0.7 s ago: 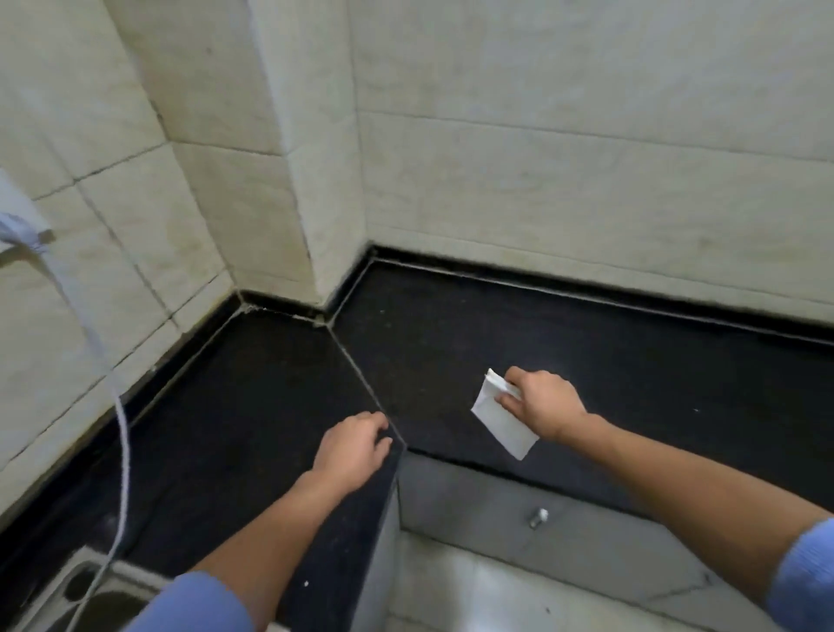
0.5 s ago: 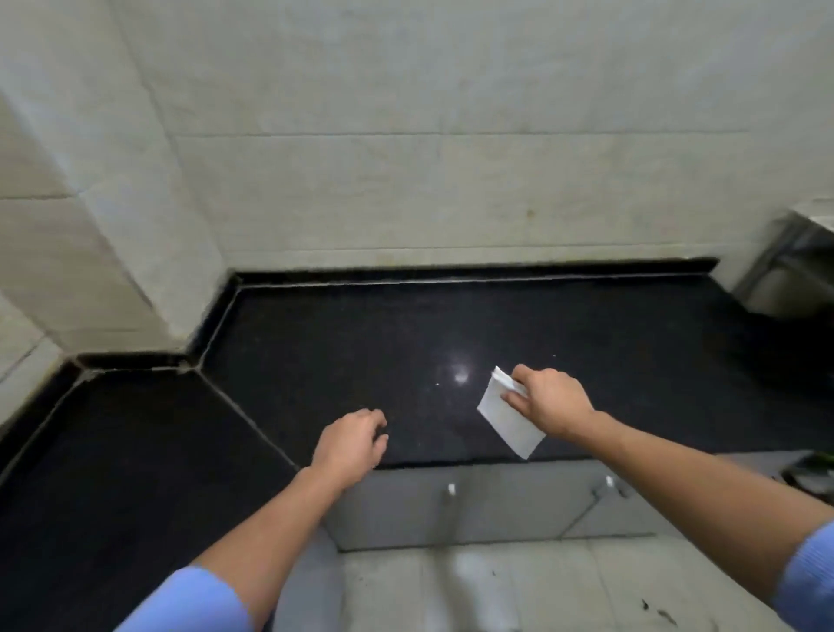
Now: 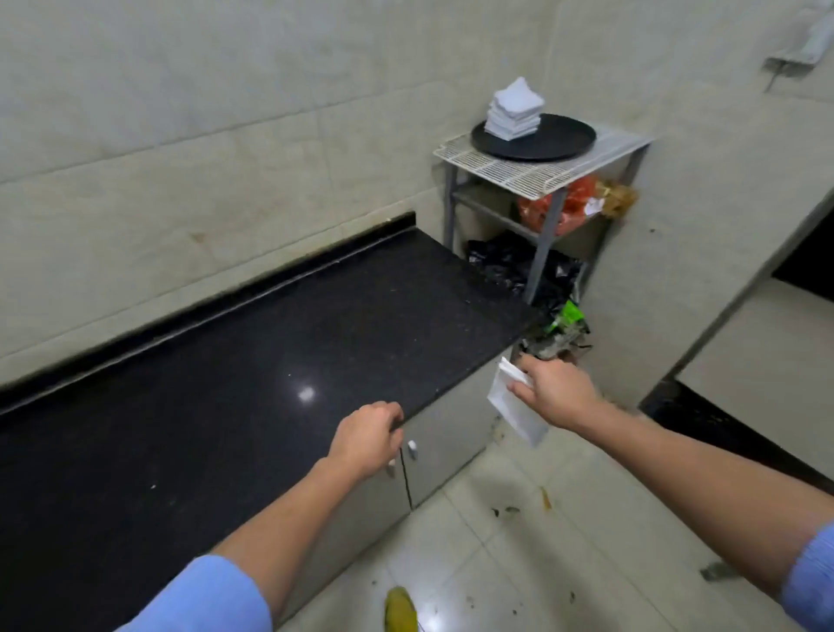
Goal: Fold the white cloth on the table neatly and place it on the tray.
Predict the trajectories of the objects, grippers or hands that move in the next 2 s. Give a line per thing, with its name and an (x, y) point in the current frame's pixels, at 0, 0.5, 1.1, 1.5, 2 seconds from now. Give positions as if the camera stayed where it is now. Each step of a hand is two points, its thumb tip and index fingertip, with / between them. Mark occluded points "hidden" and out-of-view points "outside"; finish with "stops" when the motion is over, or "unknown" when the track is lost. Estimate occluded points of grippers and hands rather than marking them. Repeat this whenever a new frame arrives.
folded white cloth: (517, 403) (609, 292) (632, 144) (601, 121) (540, 85)
left hand: (400, 425)/(401, 416) (524, 281)/(523, 278) (593, 154)/(589, 138) (587, 122)/(587, 121) (531, 92)/(532, 83)
right hand: (510, 380)/(523, 374) (608, 273)/(621, 277) (636, 128)/(640, 131) (609, 100)/(611, 109) (545, 72)/(547, 75)

